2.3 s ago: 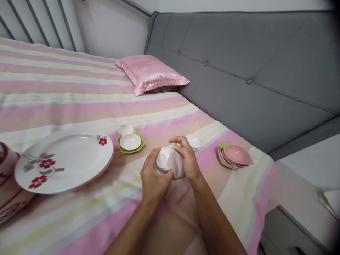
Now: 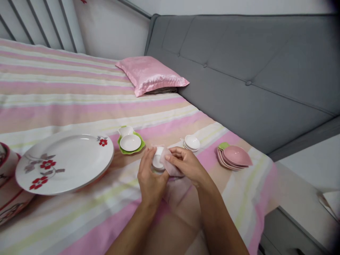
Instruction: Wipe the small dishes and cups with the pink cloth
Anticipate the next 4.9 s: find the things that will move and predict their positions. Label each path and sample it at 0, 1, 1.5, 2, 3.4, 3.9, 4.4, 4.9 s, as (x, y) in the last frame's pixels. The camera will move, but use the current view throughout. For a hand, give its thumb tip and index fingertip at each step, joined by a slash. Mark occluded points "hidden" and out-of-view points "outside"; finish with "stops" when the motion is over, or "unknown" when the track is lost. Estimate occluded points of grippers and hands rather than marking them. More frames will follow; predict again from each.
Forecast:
small white dish: (159, 159) (165, 148) (163, 149) (162, 148) (163, 163) (169, 159) (161, 155) (162, 155)
pink cloth: (171, 164) (177, 162) (176, 163) (176, 163) (171, 173) (176, 171) (169, 169) (167, 166)
left hand: (165, 165)/(156, 148) (164, 157)/(153, 146) (164, 156)/(161, 150) (162, 154)/(157, 144) (171, 164)/(170, 162) (174, 164)/(170, 158) (166, 157)/(162, 151) (166, 157)/(167, 149)
right hand: (167, 156)/(165, 153) (177, 147)/(174, 149) (175, 147)/(171, 149) (174, 147)/(170, 149) (160, 155)/(154, 150) (174, 143)/(170, 153) (168, 150)/(161, 138) (167, 153)/(156, 141)

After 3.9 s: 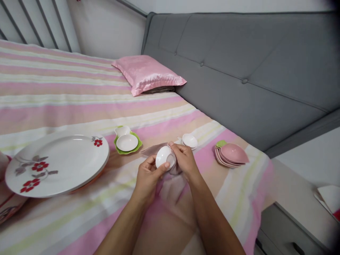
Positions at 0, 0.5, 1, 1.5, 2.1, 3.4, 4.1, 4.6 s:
small white dish: (165, 159) (157, 154) (158, 154) (159, 156) (158, 150) (161, 152) (155, 149) (163, 153)
pink cloth: (173, 170) (165, 169) (163, 165) (154, 151) (173, 160) (173, 161) (165, 164) (169, 161)
left hand: (170, 163)/(166, 157) (162, 157)/(159, 150) (162, 156)/(163, 149) (164, 158)/(167, 150) (153, 154)/(153, 144) (152, 155)/(153, 147) (154, 153)/(155, 148) (166, 159)/(171, 160)
right hand: (170, 142)/(166, 153) (164, 150)/(157, 138) (163, 152)/(152, 141) (161, 154)/(148, 148) (169, 143)/(162, 135) (174, 144)/(168, 141) (159, 155)/(155, 153) (167, 146)/(164, 145)

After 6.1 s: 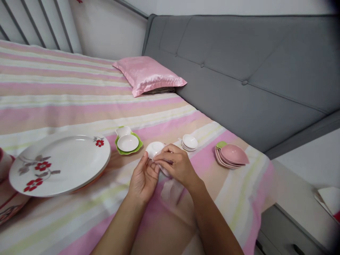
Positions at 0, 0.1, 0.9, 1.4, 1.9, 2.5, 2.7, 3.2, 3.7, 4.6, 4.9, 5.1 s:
small white dish: (156, 151) (154, 152) (160, 162) (159, 169) (156, 155) (163, 168) (163, 168) (158, 157) (161, 161) (164, 153) (158, 153) (159, 155)
pink cloth: (165, 169) (165, 169) (176, 166) (175, 169) (171, 167) (178, 173) (178, 172) (173, 167) (175, 171) (176, 166) (172, 167) (173, 168)
left hand: (149, 154)/(150, 150) (148, 153)/(150, 149) (155, 157)/(156, 147) (160, 158)/(159, 156) (158, 155)/(156, 145) (170, 172)/(167, 168) (170, 170)/(167, 163) (158, 154)/(156, 147) (164, 158)/(163, 151) (166, 157)/(165, 150) (155, 152)/(149, 141) (157, 153)/(152, 141)
right hand: (158, 160)/(152, 160) (157, 161)/(152, 161) (167, 153)/(166, 150) (166, 157)/(165, 155) (167, 152)/(168, 149) (167, 162)/(167, 160) (167, 160)/(168, 158) (168, 155)/(168, 149) (169, 161)/(169, 156) (174, 151)/(176, 148) (167, 157)/(168, 153) (168, 158)/(169, 153)

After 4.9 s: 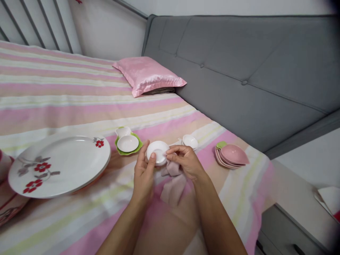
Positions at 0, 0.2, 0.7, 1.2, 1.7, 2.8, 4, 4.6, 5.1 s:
small white dish: (158, 153) (159, 155) (166, 161) (166, 156) (163, 159) (163, 159) (159, 153) stops
left hand: (156, 153)/(149, 142) (157, 154)/(152, 142) (170, 164)/(169, 150) (172, 164)/(166, 155) (171, 164)/(169, 162) (171, 164)/(169, 160) (159, 155)/(164, 150) (155, 153)/(158, 148) (158, 154)/(162, 150)
right hand: (167, 158)/(168, 153) (168, 158)/(169, 154) (172, 158)/(172, 155) (176, 152)/(178, 149) (170, 153)/(171, 150) (169, 148)/(169, 145) (165, 152)/(164, 150) (168, 153)/(162, 150) (165, 154)/(159, 153)

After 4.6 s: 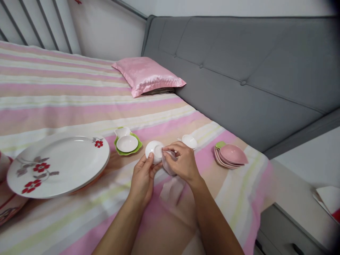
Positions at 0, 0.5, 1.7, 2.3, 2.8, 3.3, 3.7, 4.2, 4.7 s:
small white dish: (155, 152) (157, 152) (159, 153) (164, 154) (162, 153) (149, 151) (151, 152) (156, 154) (157, 161)
pink cloth: (168, 164) (168, 166) (170, 163) (175, 169) (175, 170) (169, 156) (166, 159) (172, 154) (165, 156)
left hand: (154, 153)/(157, 148) (157, 154)/(161, 150) (160, 156)/(164, 151) (166, 166)/(167, 152) (169, 162)/(154, 141) (156, 154)/(144, 141) (156, 156)/(145, 145) (150, 152)/(156, 149) (149, 150)/(157, 151)
right hand: (167, 153)/(161, 150) (164, 154)/(158, 153) (170, 148)/(166, 148) (167, 149)/(166, 147) (168, 147)/(163, 147) (172, 145)/(174, 138) (161, 157)/(157, 150) (173, 145)/(171, 143) (162, 154)/(156, 151)

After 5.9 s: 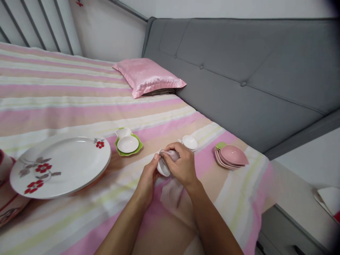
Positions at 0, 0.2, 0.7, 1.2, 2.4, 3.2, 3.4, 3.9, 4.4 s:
small white dish: (163, 164) (164, 163) (160, 161) (164, 165) (163, 163) (157, 158) (159, 158) (159, 160) (155, 159)
pink cloth: (171, 156) (172, 156) (171, 170) (171, 157) (171, 157) (173, 157) (174, 159) (168, 162) (160, 161)
left hand: (158, 155)/(167, 153) (158, 155)/(168, 154) (156, 154)/(163, 156) (159, 156)/(167, 154) (158, 154)/(166, 152) (153, 154)/(158, 156) (154, 154)/(160, 155) (157, 155)/(165, 156) (149, 152)/(156, 153)
right hand: (164, 152)/(164, 153) (167, 152)/(169, 154) (161, 165)/(162, 165) (164, 155)/(164, 155) (164, 152)/(167, 153) (173, 146)/(174, 148) (176, 144)/(176, 147) (161, 158)/(157, 156) (167, 160)/(153, 154)

